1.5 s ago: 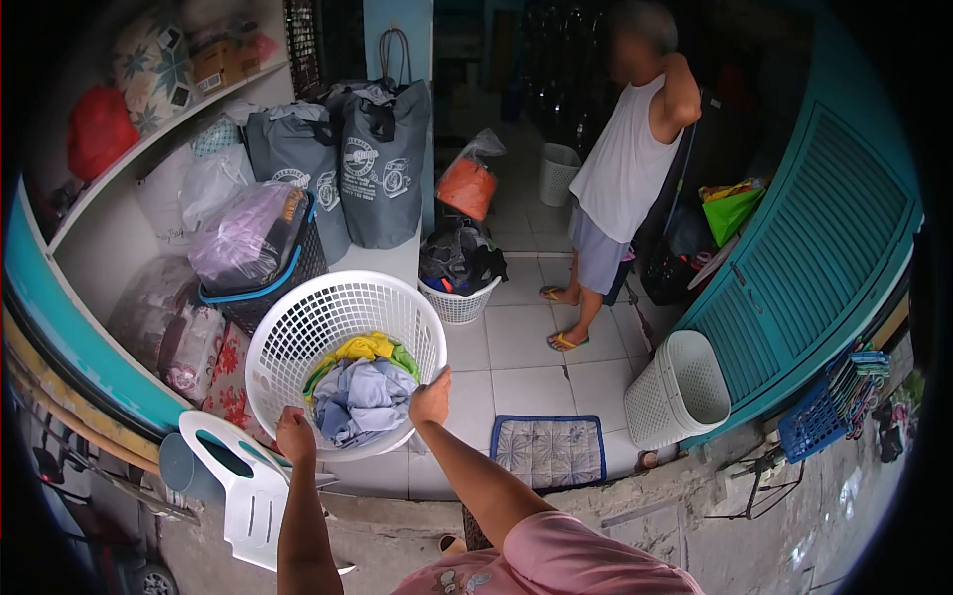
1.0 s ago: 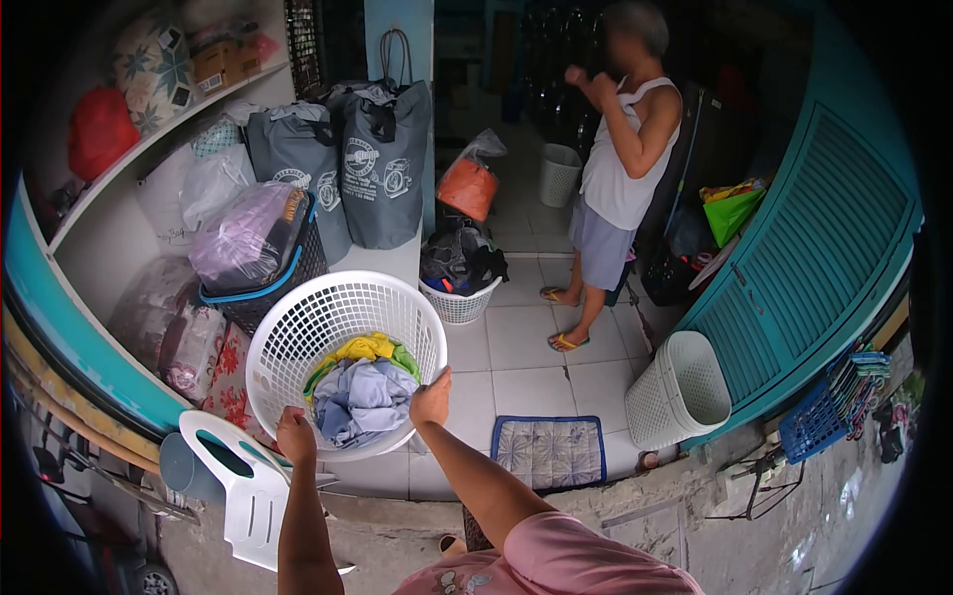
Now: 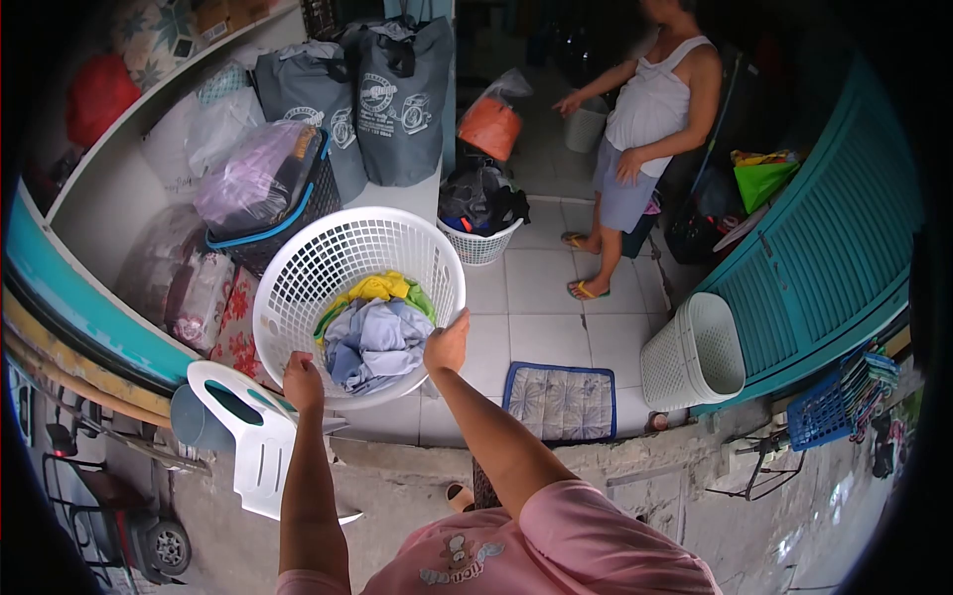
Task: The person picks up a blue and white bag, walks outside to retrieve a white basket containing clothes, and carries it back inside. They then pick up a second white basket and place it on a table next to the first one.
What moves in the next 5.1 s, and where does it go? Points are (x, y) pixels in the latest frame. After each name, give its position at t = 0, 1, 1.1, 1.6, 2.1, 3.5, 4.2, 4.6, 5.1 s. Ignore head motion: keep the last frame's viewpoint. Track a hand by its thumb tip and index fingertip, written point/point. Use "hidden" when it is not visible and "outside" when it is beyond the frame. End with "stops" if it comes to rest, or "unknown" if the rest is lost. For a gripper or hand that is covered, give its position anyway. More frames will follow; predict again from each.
left hand: (305, 363)/(307, 358) (304, 363)/(306, 359) (305, 364)/(306, 359) (305, 364)/(305, 360) (305, 364)/(305, 360) (282, 389)/(270, 396) (283, 389)/(274, 398) (287, 386)/(278, 397) (292, 378)/(265, 363)
right hand: (443, 329)/(468, 310) (441, 329)/(469, 310) (441, 330)/(468, 309) (443, 329)/(468, 309) (443, 329)/(468, 309) (422, 312)/(427, 309) (424, 305)/(426, 305) (420, 306)/(424, 301) (419, 301)/(424, 295)

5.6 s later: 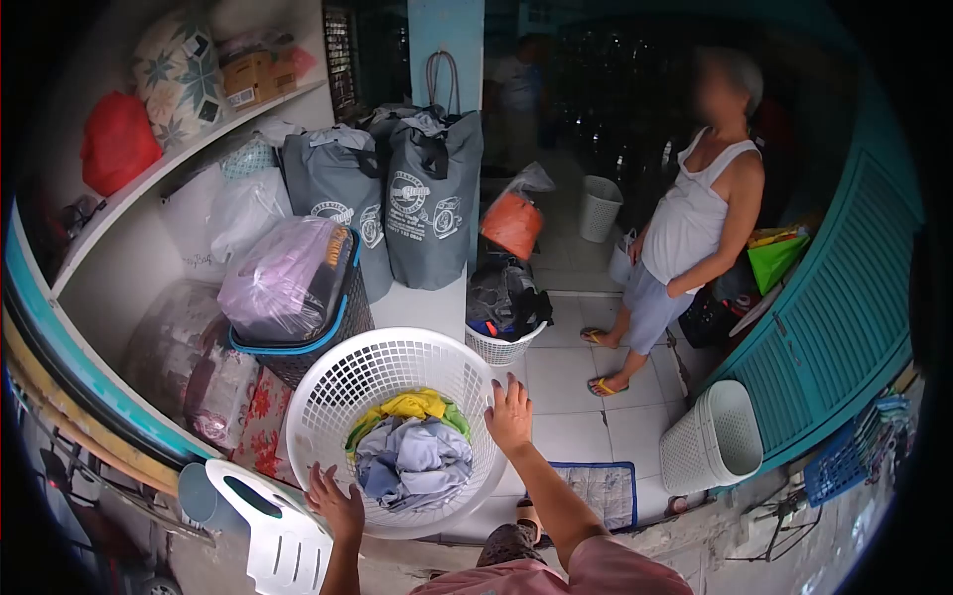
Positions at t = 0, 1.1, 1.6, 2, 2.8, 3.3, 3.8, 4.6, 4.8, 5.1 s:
left hand: (349, 490)/(331, 470) (304, 449)/(291, 439) (304, 449)/(290, 442) (305, 450)/(291, 441) (306, 458)/(301, 438) (301, 456)/(307, 437) (301, 448)/(276, 428) (302, 440)/(287, 416) (300, 443)/(288, 420) (294, 441)/(308, 421)

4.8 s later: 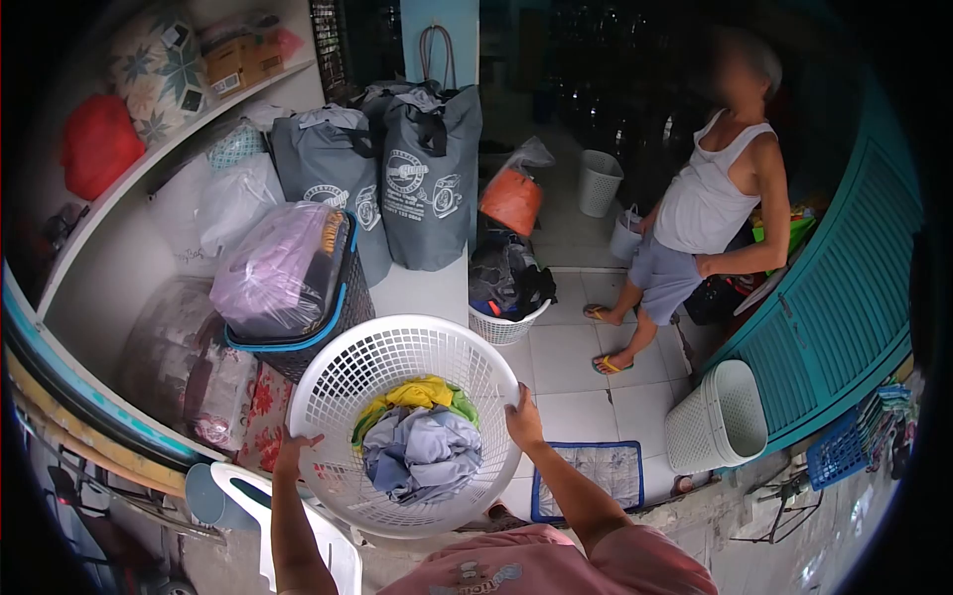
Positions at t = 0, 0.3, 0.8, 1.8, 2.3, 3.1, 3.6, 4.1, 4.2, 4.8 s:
left hand: (305, 443)/(291, 418) (299, 442)/(312, 419) (307, 436)/(273, 426) (308, 428)/(294, 424) (307, 423)/(285, 430) (309, 425)/(298, 421) (309, 436)/(292, 430) (307, 438)/(288, 431) (307, 437)/(288, 430) (309, 434)/(294, 422)

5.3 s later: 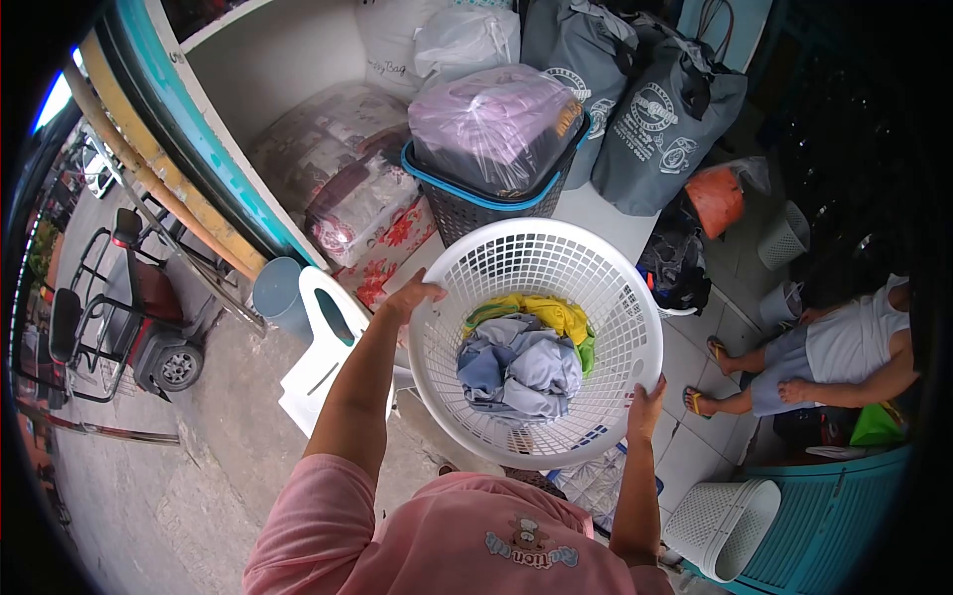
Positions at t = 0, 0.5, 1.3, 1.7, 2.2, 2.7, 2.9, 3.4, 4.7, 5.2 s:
left hand: (443, 293)/(428, 271) (446, 279)/(423, 246) (526, 421)/(548, 410) (528, 429)/(555, 420) (529, 432)/(563, 420) (526, 425)/(567, 415) (523, 427)/(564, 417) (522, 437)/(564, 433) (528, 433)/(559, 424) (529, 433)/(563, 426)
right hand: (639, 387)/(658, 372) (648, 381)/(666, 364) (580, 391)/(579, 382) (591, 395)/(590, 389) (590, 397)/(593, 392) (587, 394)/(587, 389) (589, 393)/(589, 388) (594, 401)/(596, 392) (602, 389)/(604, 384) (601, 401)/(600, 393)

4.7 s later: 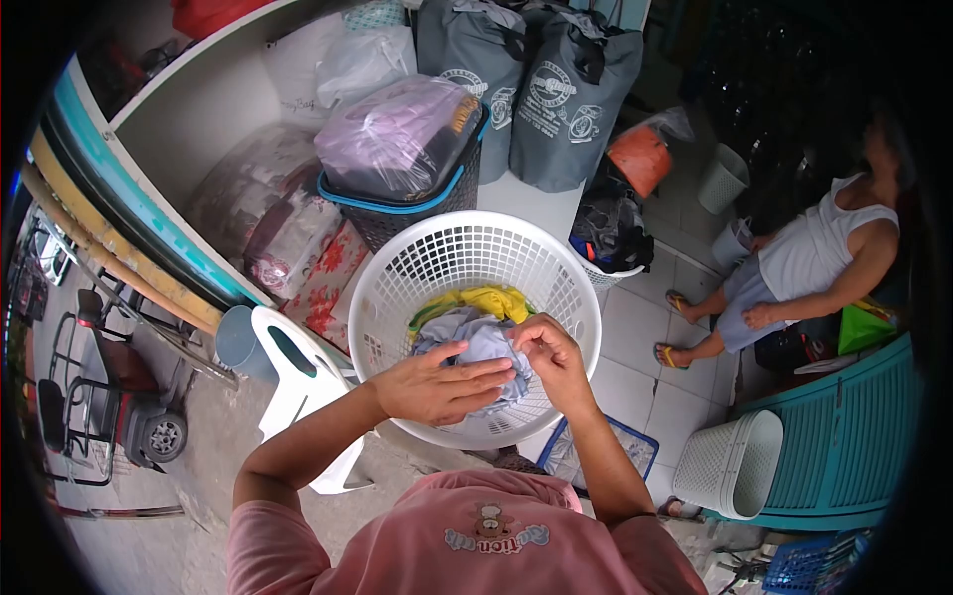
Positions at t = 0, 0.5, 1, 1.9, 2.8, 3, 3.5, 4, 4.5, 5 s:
left hand: (464, 407)/(489, 392) (464, 407)/(493, 393) (465, 404)/(497, 391) (463, 399)/(493, 385) (484, 417)/(505, 408) (486, 411)/(507, 402) (389, 325)/(399, 306) (359, 325)/(337, 297) (361, 326)/(348, 309) (362, 324)/(351, 308)
right hand: (521, 349)/(520, 343) (520, 360)/(514, 351) (518, 361)/(514, 350) (524, 333)/(523, 331) (526, 365)/(515, 366) (524, 357)/(511, 363) (618, 341)/(619, 341) (666, 336)/(668, 331) (781, 594)/(789, 574) unknown

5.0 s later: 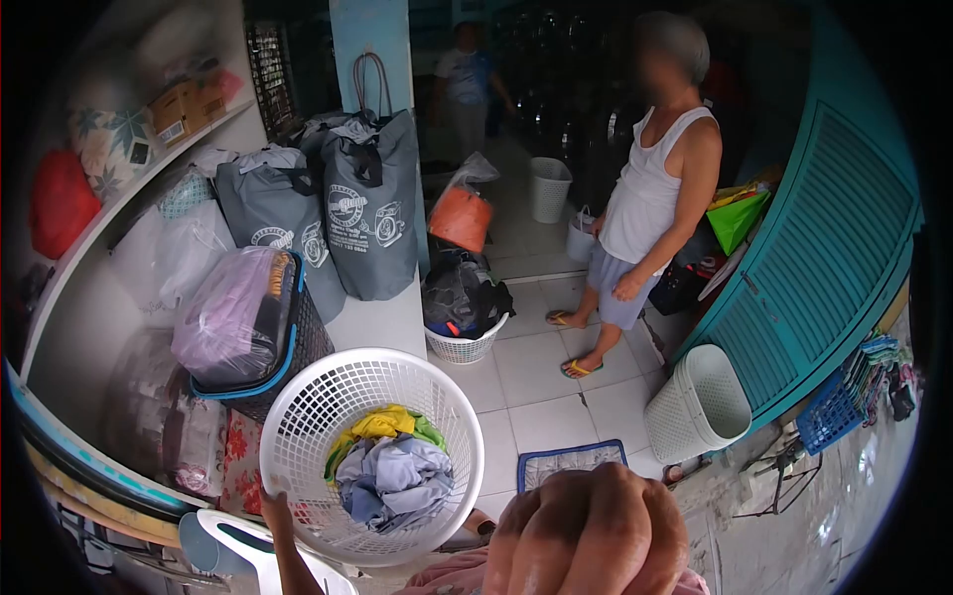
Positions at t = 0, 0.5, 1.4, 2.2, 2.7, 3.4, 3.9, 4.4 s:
right hand: outside outside (456, 426)/(472, 397) (464, 429)/(474, 398) stops

